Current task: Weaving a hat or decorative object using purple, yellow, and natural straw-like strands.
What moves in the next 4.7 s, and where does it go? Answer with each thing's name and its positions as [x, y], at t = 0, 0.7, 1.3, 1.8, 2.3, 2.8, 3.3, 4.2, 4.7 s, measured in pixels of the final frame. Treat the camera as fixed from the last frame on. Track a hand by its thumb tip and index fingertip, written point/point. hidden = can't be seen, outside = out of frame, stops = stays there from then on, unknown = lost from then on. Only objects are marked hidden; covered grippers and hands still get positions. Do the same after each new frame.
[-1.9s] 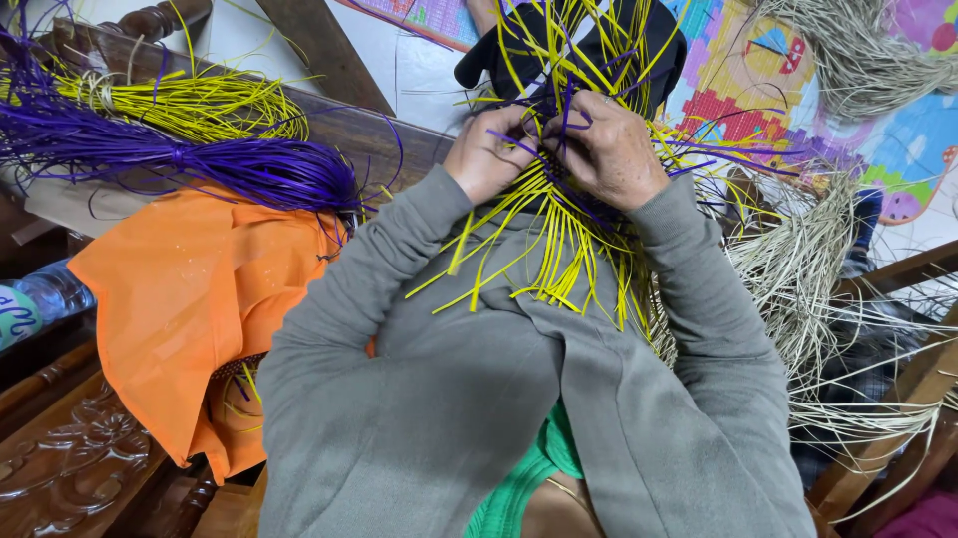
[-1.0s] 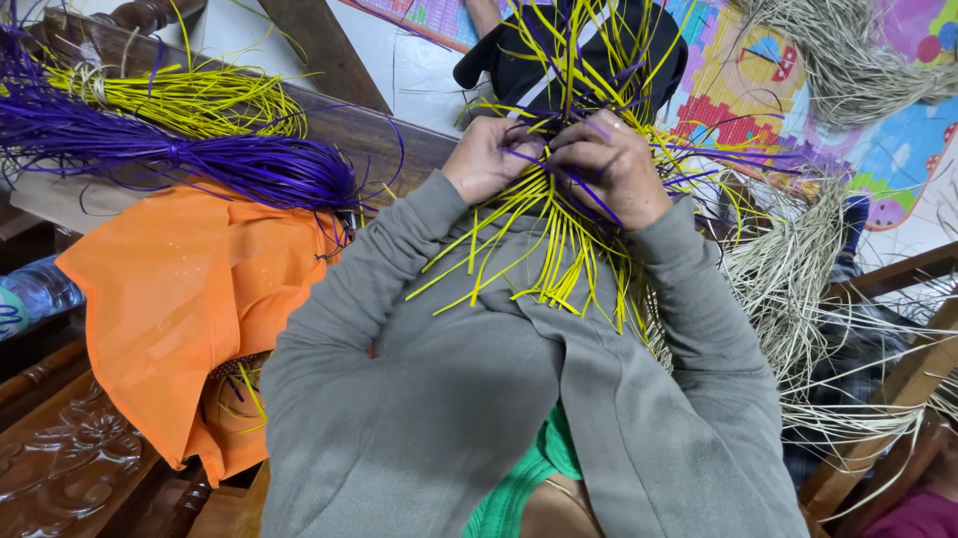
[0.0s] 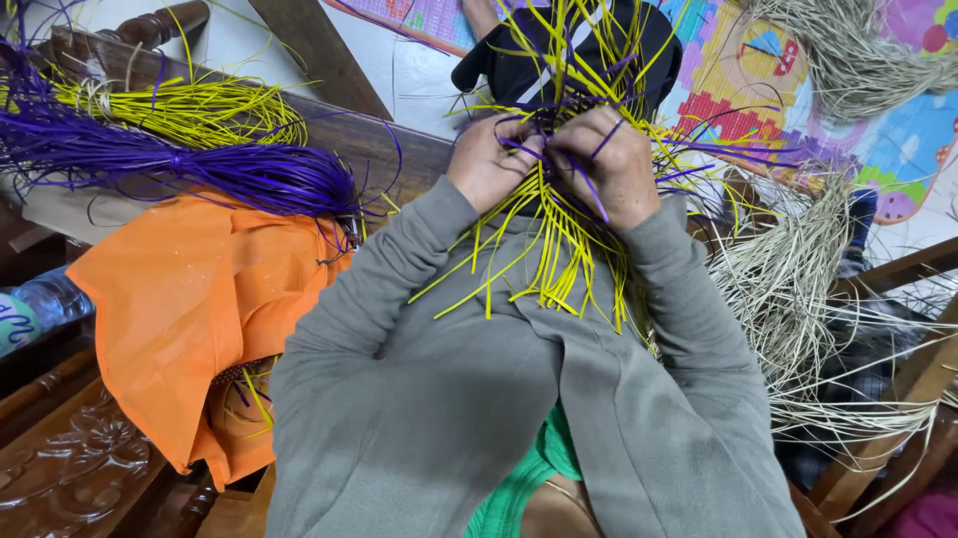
left hand: [539, 138]/[534, 134] [540, 147]/[529, 136] [546, 143]/[543, 132] [545, 145]/[546, 129] [549, 126]/[558, 121] [518, 142]/[529, 127] [533, 139]/[529, 125] [532, 140]/[529, 145] [534, 140]/[535, 142]
right hand: [556, 156]/[556, 140] [536, 186]/[565, 153] [550, 183]/[561, 158] [557, 148]/[552, 119] [483, 233]/[479, 217] [560, 180]/[587, 147] [558, 180]/[573, 174] [547, 132]/[551, 119] [543, 144]/[544, 128]

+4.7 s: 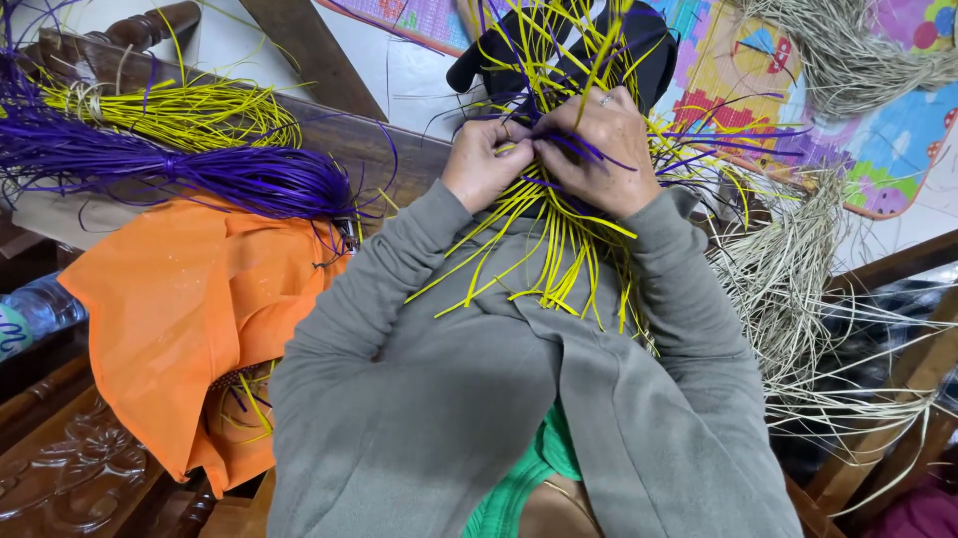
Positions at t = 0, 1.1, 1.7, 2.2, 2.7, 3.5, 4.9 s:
left hand: [530, 144]/[532, 146] [535, 140]/[531, 133] [542, 150]/[533, 145] [542, 135]/[531, 144] [546, 141]/[537, 140] [548, 140]/[546, 129] [549, 157]/[543, 155]
right hand: [539, 148]/[540, 132] [552, 137]/[550, 119] [551, 136]/[555, 121] [565, 158]/[564, 140] [569, 141]/[576, 129] [562, 184]/[565, 167] [541, 269]/[546, 254]

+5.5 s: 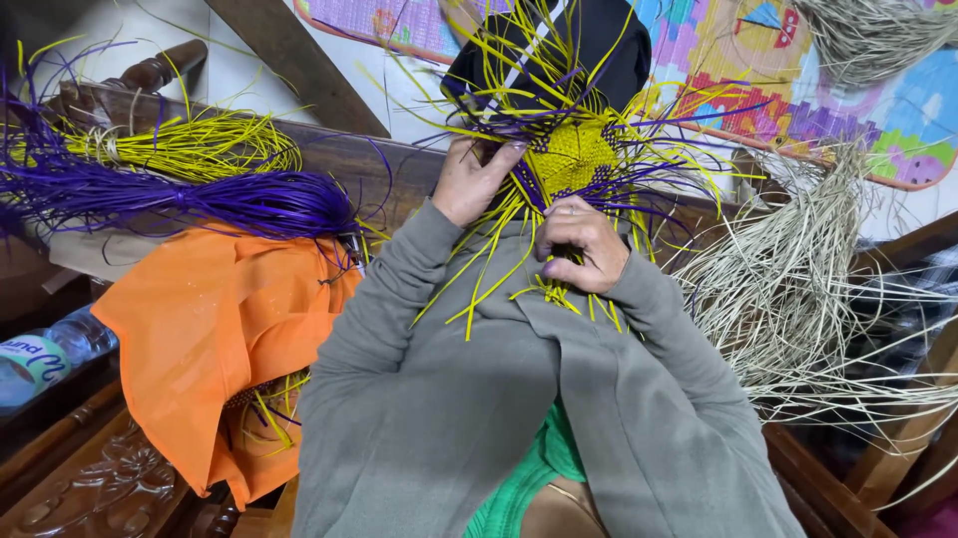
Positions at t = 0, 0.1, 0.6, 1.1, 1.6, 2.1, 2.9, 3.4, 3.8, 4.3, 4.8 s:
left hand: [522, 144]/[526, 130] [520, 143]/[526, 128] [528, 137]/[530, 125] [537, 132]/[534, 121] [543, 131]/[541, 120] [543, 133]/[536, 139] [477, 91]/[474, 98] [305, 287]/[310, 232] [600, 217]/[611, 120] [601, 214]/[605, 111] [594, 211]/[615, 122]
right hand: [542, 276]/[548, 258] [543, 275]/[551, 259] [535, 279]/[548, 261] [537, 266]/[548, 251] [526, 173]/[585, 77] [532, 162]/[580, 107] [564, 179]/[590, 185] [579, 177]/[585, 183] [603, 171]/[596, 185] outside [544, 238]/[575, 124]

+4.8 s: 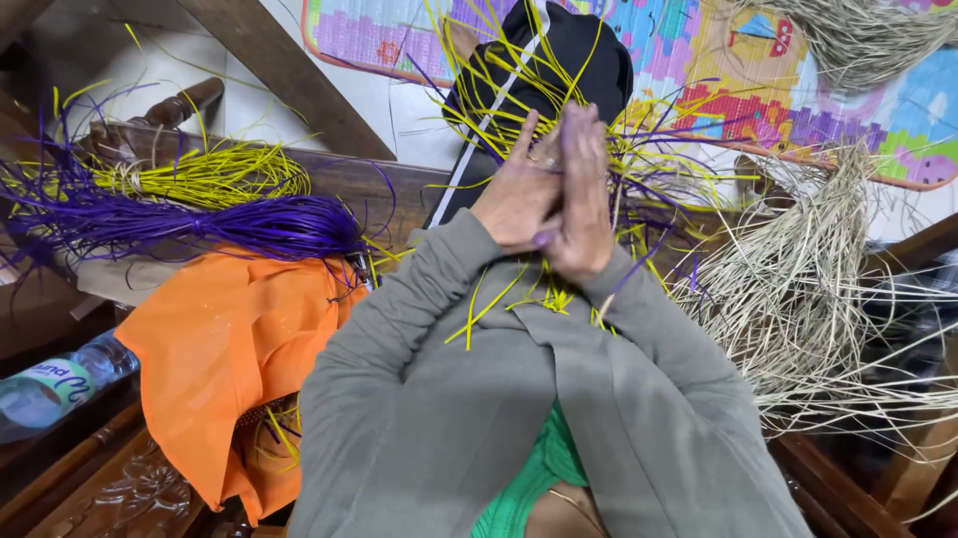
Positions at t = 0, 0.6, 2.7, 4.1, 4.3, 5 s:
yellow and purple woven piece: [566, 176] [549, 168] [521, 132] stops
left hand: [586, 217]/[599, 131] [497, 126]/[503, 68] [269, 198]/[262, 185] [241, 210]/[168, 173] [220, 216]/[153, 174] [237, 219]/[187, 171]
right hand: [531, 244]/[555, 134] [543, 189]/[604, 113] unknown

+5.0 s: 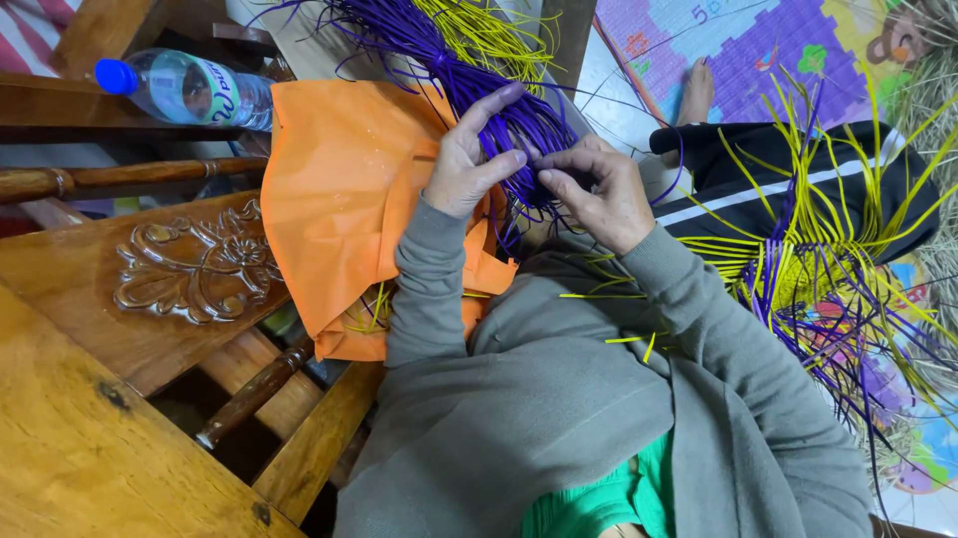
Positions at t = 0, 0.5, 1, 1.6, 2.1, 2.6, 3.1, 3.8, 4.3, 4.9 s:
single purple strand: hidden hidden hidden hidden hidden hidden hidden [542, 210] [562, 258] [914, 455]
left hand: [523, 158]/[518, 86] [526, 153]/[519, 84] [517, 142]/[515, 84] [512, 151]/[519, 82] [505, 146]/[522, 88] [541, 164]/[527, 91] [543, 163]/[533, 94] [505, 143]/[511, 103] [468, 142]/[476, 105] [451, 151]/[441, 102]
right hand: [547, 179]/[543, 165] [549, 179]/[549, 167] [553, 181]/[559, 177] [562, 175]/[564, 167] [564, 178]/[565, 166] [560, 185]/[560, 177] [564, 192]/[563, 184] [542, 231]/[542, 218] [562, 283]/[559, 272] outside

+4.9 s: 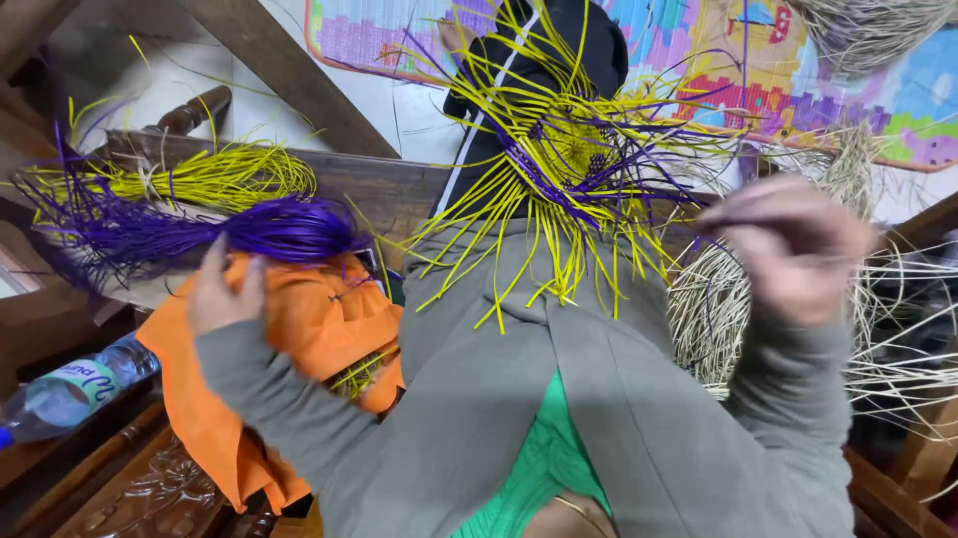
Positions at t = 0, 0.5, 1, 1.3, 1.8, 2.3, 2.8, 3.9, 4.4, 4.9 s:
single purple strand: [696, 226] [572, 258] [429, 209] [380, 208] [301, 205] [538, 196] [478, 234] [481, 236] [494, 214] [489, 235]
flat bamboo scraper: hidden hidden hidden hidden hidden [924, 304] [509, 225] outside [630, 202] [523, 239]
left hand: [256, 260]/[216, 232] [559, 283]/[566, 259] [374, 222]/[374, 192] [111, 261]/[113, 235] [328, 187]/[312, 165] [535, 202]/[537, 189] [504, 235]/[497, 222] [465, 237]/[459, 241] [487, 217]/[485, 220] [488, 230]/[507, 222]
right hand: [745, 234]/[746, 223] [594, 281]/[590, 266] [807, 219]/[806, 214] [676, 270]/[685, 259] [641, 280]/[642, 265] outside/[949, 297] [508, 245]/[521, 213] outside [620, 156]/[621, 137] [503, 236]/[514, 218]

